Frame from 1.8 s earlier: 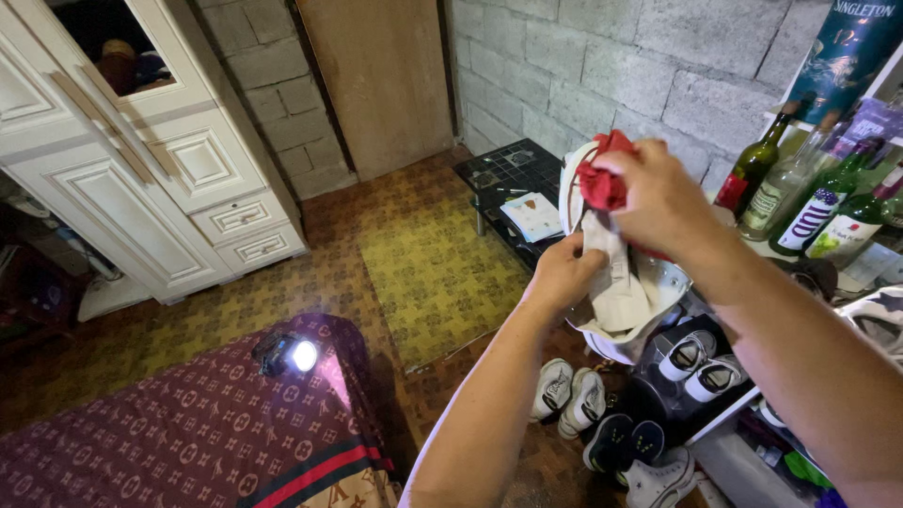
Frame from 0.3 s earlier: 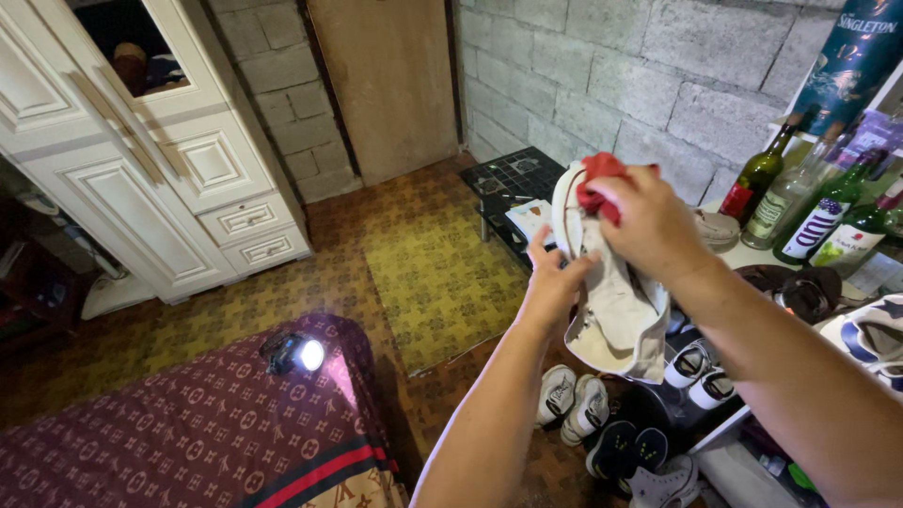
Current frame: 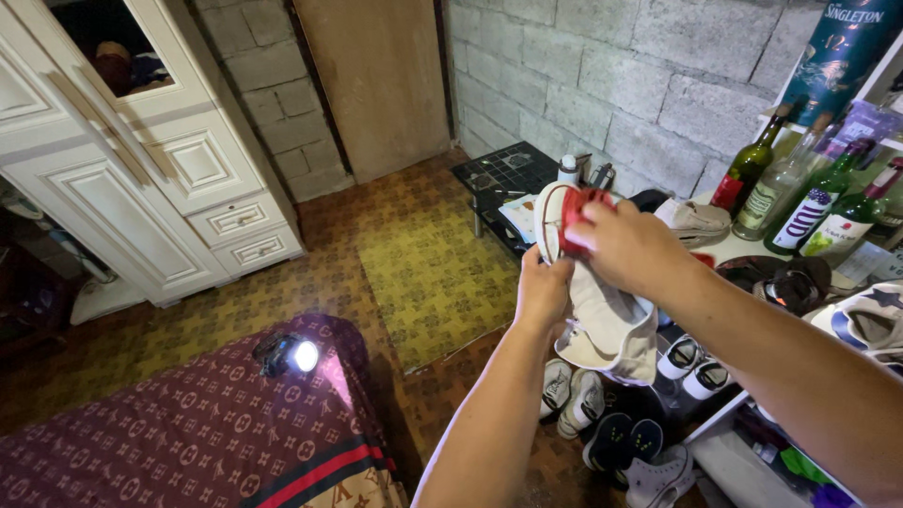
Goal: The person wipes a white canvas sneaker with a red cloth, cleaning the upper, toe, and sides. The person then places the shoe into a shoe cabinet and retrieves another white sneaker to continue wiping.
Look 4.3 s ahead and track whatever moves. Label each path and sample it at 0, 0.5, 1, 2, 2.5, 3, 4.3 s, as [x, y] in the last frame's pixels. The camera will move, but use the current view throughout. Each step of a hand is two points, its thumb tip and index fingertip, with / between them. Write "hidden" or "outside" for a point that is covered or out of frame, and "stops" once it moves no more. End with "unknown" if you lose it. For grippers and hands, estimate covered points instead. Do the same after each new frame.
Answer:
white canvas high-top sneaker: [600, 299] [574, 276] [574, 276] [588, 249] [591, 263] [582, 251] [585, 251]
red cloth: [578, 219] [670, 220] [638, 312] [634, 295] [639, 284] [642, 270] [657, 183]
left hand: [570, 266]/[567, 250] [554, 254]/[546, 246] [571, 253]/[562, 236] [597, 302]/[590, 287] [587, 280]/[583, 272] [602, 278]/[601, 239] [580, 259]/[572, 258]
right hand: [584, 256]/[576, 238] [651, 202]/[649, 178] [612, 277]/[591, 262] [620, 279]/[636, 260] [620, 272]/[642, 251] [623, 261]/[644, 238] [637, 181]/[671, 136]

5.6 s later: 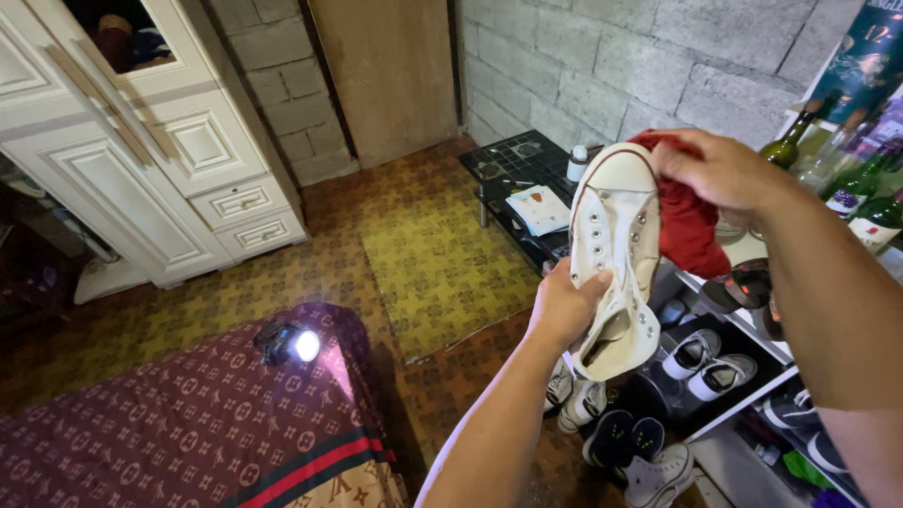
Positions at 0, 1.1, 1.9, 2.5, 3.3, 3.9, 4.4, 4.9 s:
white canvas high-top sneaker: [615, 261] [591, 268] [580, 244] [542, 216] [634, 193] [645, 165] [609, 161] [592, 151]
red cloth: [684, 209] [593, 177] [643, 229] [650, 289] [739, 251] [660, 217] [717, 167] [602, 341]
left hand: [609, 276]/[592, 266] [585, 263]/[576, 259] [582, 235]/[598, 232] [543, 209]/[560, 200] [488, 186]/[506, 184] [579, 237]/[572, 217] [559, 238]/[573, 224] [554, 232]/[561, 219]
right hand: [655, 157]/[646, 144] [602, 223]/[578, 189] [613, 209]/[602, 175] [658, 278]/[676, 217] [758, 208]/[761, 161] [625, 234]/[627, 214] [723, 132]/[745, 92] [599, 368]/[581, 327]

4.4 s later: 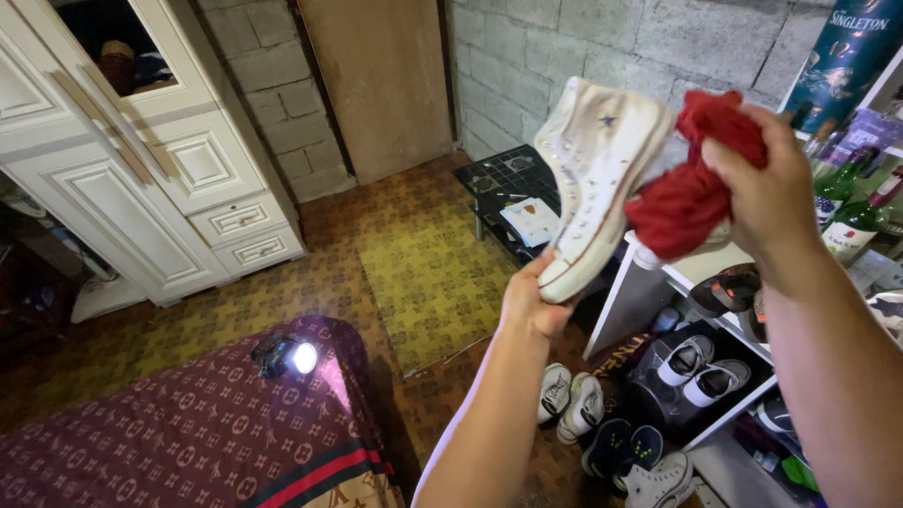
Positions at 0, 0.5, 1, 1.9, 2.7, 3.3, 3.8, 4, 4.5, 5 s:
white canvas high-top sneaker: [595, 176] [579, 167] [602, 166] [586, 147] [652, 223] [598, 224] [574, 248] [610, 273] [650, 290] [643, 286]
red cloth: [694, 181] [590, 349] [651, 252] [692, 246] [771, 225] [679, 302] [647, 338] [667, 313] [742, 220] [781, 212]
left hand: [549, 251]/[563, 237] [545, 244]/[551, 232] [563, 248]/[570, 228] [569, 237]/[592, 233] [572, 274]/[581, 250] [525, 233]/[535, 217] [591, 272]/[574, 241] [610, 293]/[614, 268] [636, 338]/[646, 282] [624, 340]/[633, 280]
right hand: [698, 148]/[716, 111] [588, 375]/[569, 334] [653, 234]/[661, 202] [697, 229]/[714, 190] [745, 194]/[755, 154] [685, 268]/[705, 238] [629, 329]/[646, 281] [651, 305]/[666, 257] [740, 202]/[760, 155] [771, 183]/[793, 145]

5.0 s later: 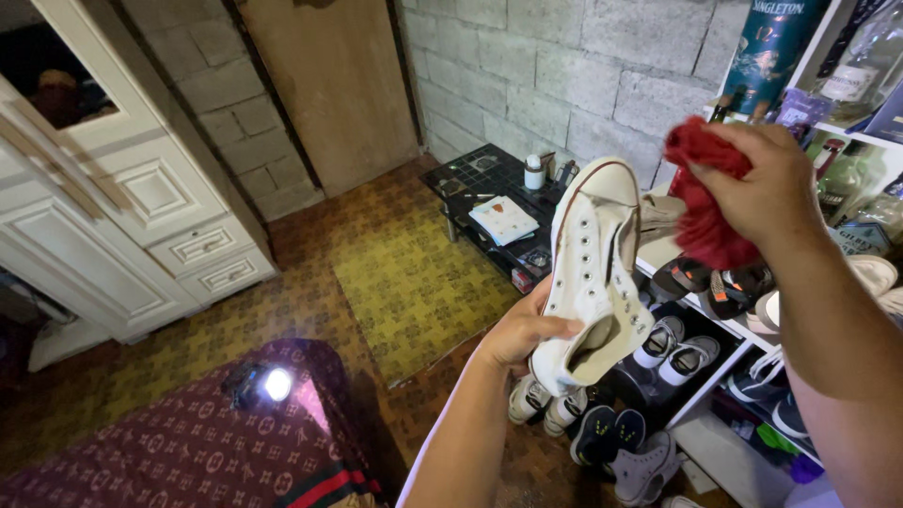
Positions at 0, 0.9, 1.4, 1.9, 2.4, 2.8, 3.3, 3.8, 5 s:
white canvas high-top sneaker: [593, 278] [570, 264] [550, 256] [527, 249] [527, 244] [533, 219] [559, 253] [590, 274] [624, 271]
red cloth: [708, 195] [628, 225] [614, 348] [594, 296] [654, 301] [584, 324] [690, 233] [635, 246] [686, 307]
left hand: [578, 333]/[584, 273] [566, 294]/[582, 264] [555, 298]/[554, 248] [545, 262]/[527, 237] [545, 268]/[483, 228] [532, 247]/[499, 219] [531, 257]/[532, 232] [560, 281]/[604, 284] [628, 283]/[639, 271]
right hand: [697, 168]/[711, 130] [623, 196]/[628, 161] [612, 319]/[597, 277] [607, 295]/[597, 262] [665, 287]/[630, 266] [605, 309]/[564, 298] [700, 232]/[674, 191] [637, 239]/[615, 217] [673, 273]/[666, 271]

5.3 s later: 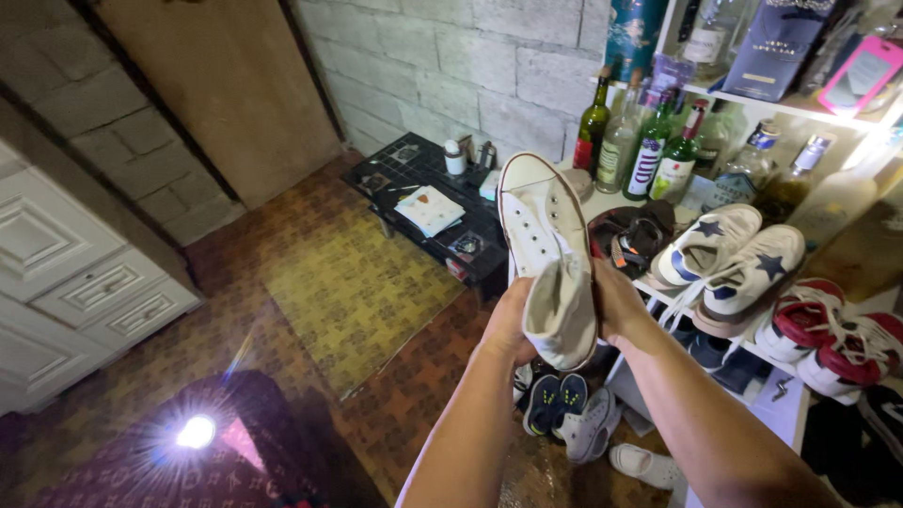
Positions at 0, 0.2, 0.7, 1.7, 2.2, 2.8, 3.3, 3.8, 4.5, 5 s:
white canvas high-top sneaker: [547, 261] [545, 262] [509, 264] [611, 360] [672, 388] [708, 352] [702, 319] [711, 310] [745, 325] [753, 347]
red cloth: [594, 254] [593, 263] [512, 345] [588, 406] [628, 402] [652, 405] [654, 397] [646, 393] [649, 398] [654, 404]
left hand: [543, 277]/[556, 265] [535, 275]/[552, 269] [511, 285]/[516, 279] [603, 363]/[605, 367] [642, 385]/[642, 376] [653, 382]/[653, 369] [654, 384]/[647, 359] [647, 385]/[641, 358] [649, 388]/[643, 361] [651, 394]/[647, 367]
right hand: [586, 252]/[570, 258] [571, 261]/[560, 256] [510, 329]/[545, 271] [620, 389]/[624, 368] [667, 408]/[677, 393] [699, 359]/[719, 353] [701, 318]/[722, 314] [713, 315]/[718, 314] [731, 340]/[753, 343] [739, 371]/[764, 369]

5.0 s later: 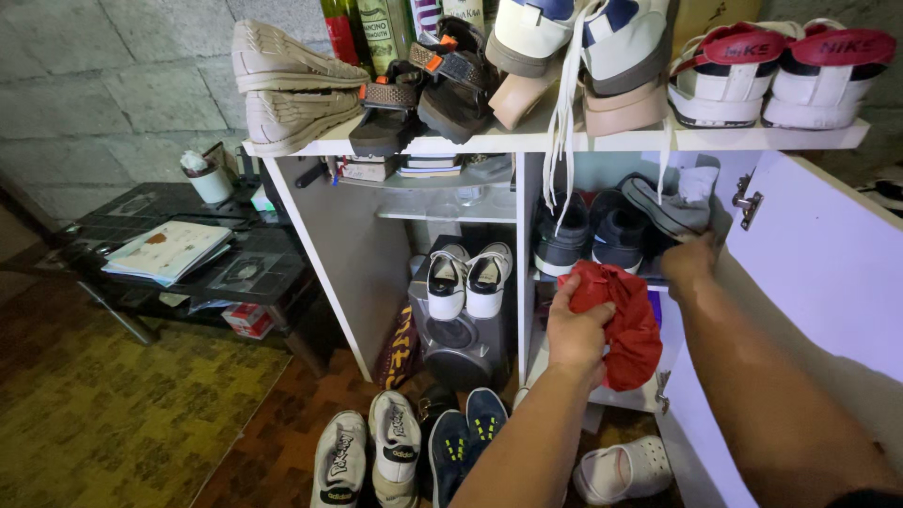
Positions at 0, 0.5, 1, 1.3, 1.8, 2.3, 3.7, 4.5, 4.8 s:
red cloth: [621, 322] [593, 289] [546, 369] [537, 442] [543, 488] [564, 443] hidden hidden hidden
white canvas high-top sneaker: [521, 402] [521, 402] [521, 402] [521, 402] [521, 402] [511, 504] hidden hidden hidden
left hand: [610, 305]/[580, 276] [581, 276]/[550, 240] [522, 329]/[543, 321] [508, 418]/[495, 407] [536, 501]/[524, 499] [565, 481]/[568, 485] unknown
right hand: [677, 244]/[700, 228] [630, 260]/[577, 261] [532, 351]/[519, 338] [529, 436]/[526, 416] [536, 498]/[537, 474] [565, 471]/[561, 450] unknown

